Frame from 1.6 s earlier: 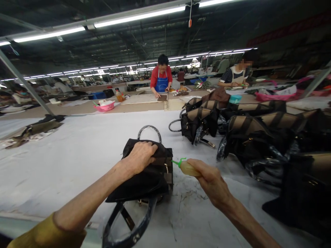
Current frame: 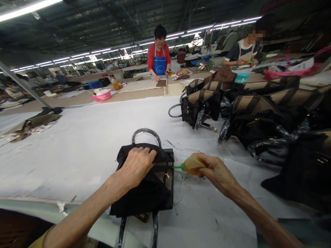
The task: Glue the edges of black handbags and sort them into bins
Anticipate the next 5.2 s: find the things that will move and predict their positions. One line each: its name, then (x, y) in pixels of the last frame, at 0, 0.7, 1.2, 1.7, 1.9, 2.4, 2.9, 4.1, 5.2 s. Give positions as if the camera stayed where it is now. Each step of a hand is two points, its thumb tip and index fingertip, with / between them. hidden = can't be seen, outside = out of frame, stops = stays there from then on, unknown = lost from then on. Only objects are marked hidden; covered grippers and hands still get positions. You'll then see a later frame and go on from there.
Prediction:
glue bottle with green nozzle: (194, 165) (200, 166) (195, 172) (195, 170) (199, 173) (205, 181) (206, 183) (213, 197) (219, 209)
right hand: (197, 169)/(189, 161) (200, 170)/(193, 159) (196, 176)/(189, 169) (197, 175)/(190, 166) (200, 177)/(192, 168) (206, 184)/(198, 177) (206, 190)/(198, 180) (214, 202)/(205, 190) (218, 209)/(210, 207)

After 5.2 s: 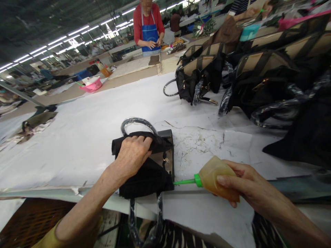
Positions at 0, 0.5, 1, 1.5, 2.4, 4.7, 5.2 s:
black handbag with tan side panels: (145, 165) (145, 166) (143, 163) (143, 163) (138, 152) (43, 174) (39, 169)
glue bottle with green nozzle: (218, 178) (210, 169) (202, 157) (196, 150) (184, 140) (157, 130) (138, 125)
left hand: (148, 148)/(146, 147) (148, 148)/(146, 148) (147, 145)/(145, 144) (147, 145)/(145, 143) (142, 133)/(140, 131) outside/(11, 166) unknown
right hand: (216, 178)/(209, 177) (208, 173)/(202, 164) (199, 160)/(195, 153) (194, 152)/(190, 147) (184, 141)/(182, 138) (152, 134)/(157, 127) (137, 125)/(139, 121)

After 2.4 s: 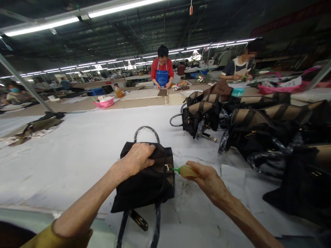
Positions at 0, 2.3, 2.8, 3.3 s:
black handbag with tan side panels: (145, 178) (54, 185) (51, 180) (49, 174)
glue bottle with green nozzle: (188, 172) (164, 158) (146, 149) (133, 144)
left hand: (151, 159)/(149, 157) (21, 179)/(28, 172) unknown
right hand: (189, 174)/(186, 171) (159, 161)/(163, 155) (146, 149)/(147, 146) (130, 143)/(135, 140)

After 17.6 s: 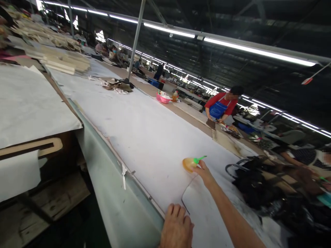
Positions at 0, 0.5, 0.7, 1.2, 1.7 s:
glue bottle with green nozzle: (189, 165) (182, 168) (173, 178) (183, 210) (186, 207)
left hand: (191, 226)/(188, 224) (183, 219)/(188, 218) (176, 193)/(167, 177) (192, 205)/(185, 201) (200, 209)/(185, 200)
right hand: (193, 165)/(194, 159) (181, 167)/(182, 163) (171, 179)/(173, 173) (198, 204)/(190, 206) (195, 217)/(185, 208)

